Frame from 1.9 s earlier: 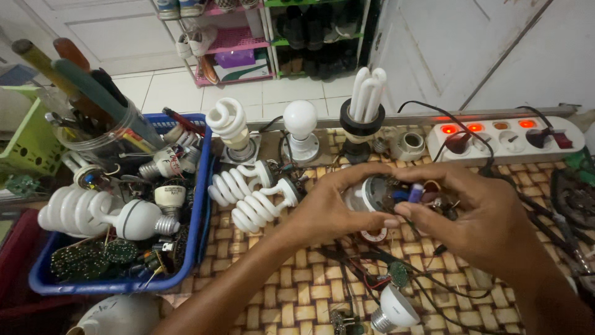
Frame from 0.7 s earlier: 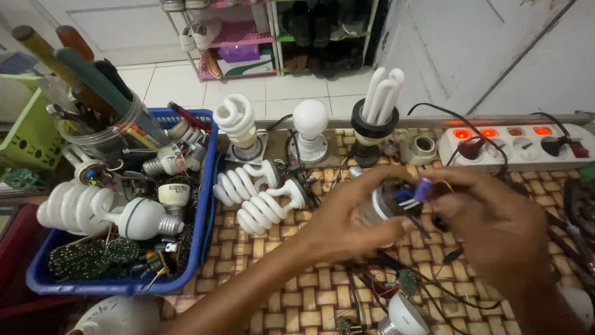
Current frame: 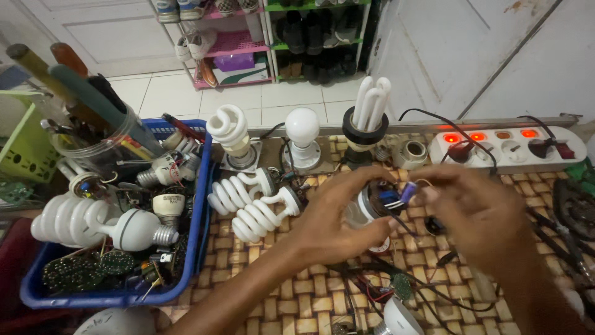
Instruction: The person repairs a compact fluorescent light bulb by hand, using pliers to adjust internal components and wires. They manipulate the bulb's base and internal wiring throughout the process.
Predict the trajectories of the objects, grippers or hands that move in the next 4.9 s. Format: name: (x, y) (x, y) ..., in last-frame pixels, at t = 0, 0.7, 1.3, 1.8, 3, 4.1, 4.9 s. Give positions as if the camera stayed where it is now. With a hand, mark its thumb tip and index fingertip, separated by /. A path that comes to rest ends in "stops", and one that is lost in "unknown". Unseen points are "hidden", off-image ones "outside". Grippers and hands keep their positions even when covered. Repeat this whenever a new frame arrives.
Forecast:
spiral fluorescent bulb with exposed circuit and purple capacitor: (374, 205) (376, 207) (371, 205) (373, 211) (397, 204) (376, 190) (376, 189)
left hand: (388, 224)/(394, 177) (392, 225)/(391, 174) (386, 219)/(381, 176) (390, 217)/(388, 181) (406, 216)/(396, 177) (389, 199)/(377, 163) (391, 199)/(377, 163)
right hand: (427, 197)/(415, 179) (401, 213)/(399, 193) (405, 203)/(412, 173) (382, 215)/(385, 195) (432, 198)/(416, 198) (493, 252)/(500, 241) (583, 232)/(572, 217)

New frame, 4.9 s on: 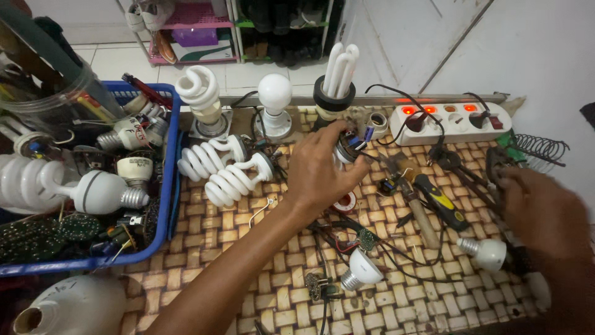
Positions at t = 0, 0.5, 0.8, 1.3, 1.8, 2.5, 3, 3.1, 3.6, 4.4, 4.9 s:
spiral fluorescent bulb with exposed circuit and purple capacitor: (348, 149) (347, 149) (348, 148) (346, 143) (364, 159) (365, 160) (371, 166) (372, 167) (377, 169) stops
black-handled pliers: (338, 226) (338, 226) (338, 226) (338, 226) (382, 212) (440, 193) (467, 191) (457, 183) (404, 183) (406, 171) (423, 200)
white bulb housing with screw base: (484, 252) (484, 252) (464, 252) (477, 225) (487, 217) stops
left hand: (361, 157)/(348, 124) (359, 156)/(348, 125) (361, 158)/(348, 124) (360, 151)/(348, 119) (383, 175)/(373, 136) (379, 168)/(368, 132) (381, 175)/(369, 139) (382, 177)/(370, 140) (384, 180)/(374, 146) stops
right hand: (509, 184)/(502, 173) (498, 205)/(496, 214) (489, 252)/(478, 234) (475, 223)/(485, 202) (338, 235)/(358, 238) (457, 196)/(455, 192) (483, 189)/(470, 186) (438, 198)/(449, 184) (389, 177)/(388, 169) (390, 172)/(393, 165) (428, 209)/(445, 207)

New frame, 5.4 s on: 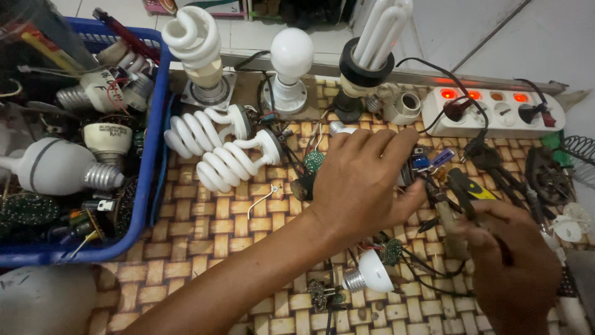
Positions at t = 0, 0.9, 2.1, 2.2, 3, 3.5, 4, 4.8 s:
spiral fluorescent bulb with exposed circuit and purple capacitor: (412, 169) (415, 173) (405, 150) (410, 158) (416, 170) (417, 172) (411, 167) (413, 166)
black-handled pliers: (472, 212) (456, 214) (493, 221) (479, 214) (467, 207) (466, 209) (457, 212) (466, 186)
left hand: (417, 180)/(413, 134) (421, 189)/(417, 145) (415, 163)/(412, 120) (426, 171)/(425, 123) (423, 182)/(422, 137) (426, 187)/(422, 142) (424, 180)/(422, 136) (423, 180)/(411, 162)
right hand: (479, 225)/(470, 219) (459, 220)/(453, 223) (487, 222)/(481, 218) (477, 217)/(471, 222) (466, 208)/(467, 214) (474, 214)/(477, 230) (463, 216)/(455, 223) (473, 213)/(499, 202)

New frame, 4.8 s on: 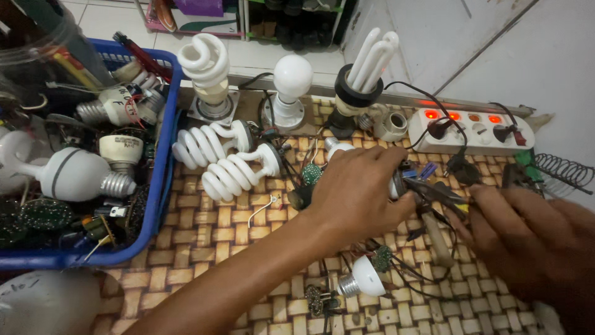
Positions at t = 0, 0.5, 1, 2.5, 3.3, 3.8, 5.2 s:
spiral fluorescent bulb with exposed circuit and purple capacitor: (400, 181) (390, 187) (384, 194) (397, 177) (398, 174) (396, 174) (402, 182)
black-handled pliers: (446, 199) (440, 193) (436, 198) (424, 209) (418, 173) (423, 165) (488, 164)
left hand: (409, 194)/(399, 177) (392, 204)/(394, 169) (386, 213)/(398, 179) (401, 187)/(406, 144) (405, 183)/(388, 166) (389, 174)/(393, 146) (410, 201)/(416, 163)
right hand: (453, 223)/(474, 213) (448, 205)/(474, 202) (448, 218)/(470, 207) (443, 208)/(441, 221) (410, 175)/(419, 167) (412, 171)/(415, 162) (470, 171)/(471, 173)

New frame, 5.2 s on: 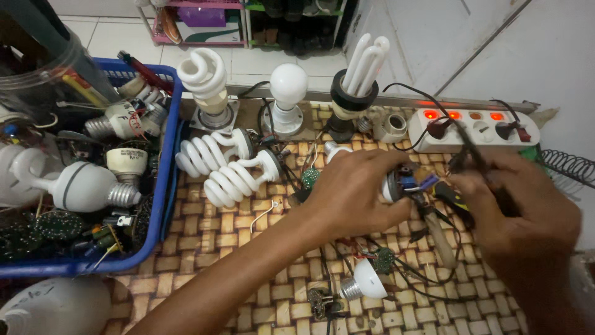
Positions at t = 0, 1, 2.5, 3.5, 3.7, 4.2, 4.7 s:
spiral fluorescent bulb with exposed circuit and purple capacitor: (396, 184) (397, 187) (401, 196) stops
black-handled pliers: (479, 164) (435, 207) (444, 229) (436, 224) (435, 220) (439, 223) (440, 226)
right hand: (462, 171)/(463, 174) (431, 216)/(448, 223) (439, 246)/(454, 246) (432, 236)/(439, 241) (432, 231)/(446, 238) (436, 232)/(436, 224) (433, 233)/(449, 242)

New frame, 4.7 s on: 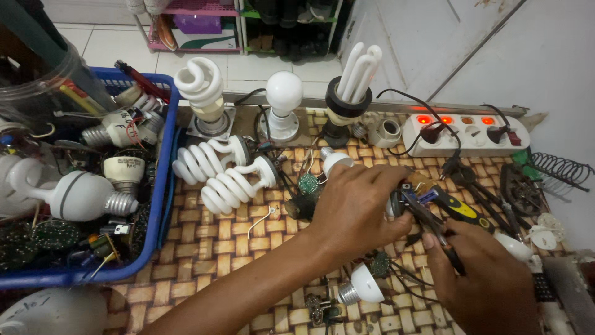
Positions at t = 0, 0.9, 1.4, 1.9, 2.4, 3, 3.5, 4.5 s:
spiral fluorescent bulb with exposed circuit and purple capacitor: (397, 203) (399, 210) (400, 210) (400, 211) (403, 206) (402, 204) (400, 210) (407, 210)
black-handled pliers: (436, 230) (442, 221) (443, 221) (443, 225) (439, 230) (445, 225) (445, 219) (486, 190)
left hand: (404, 215)/(408, 175) (401, 230)/(423, 178) (404, 226)/(419, 181) (405, 231)/(418, 181) (406, 222)/(411, 177) (408, 214)/(411, 176) (404, 227)/(422, 179) (435, 240)/(440, 184)
right hand: (430, 237)/(445, 246) (447, 240)/(465, 247) (453, 238)/(459, 232) (446, 239)/(468, 265) (440, 251)/(446, 257) (447, 244)/(450, 233) (454, 246)/(475, 253) (450, 218)/(452, 214)

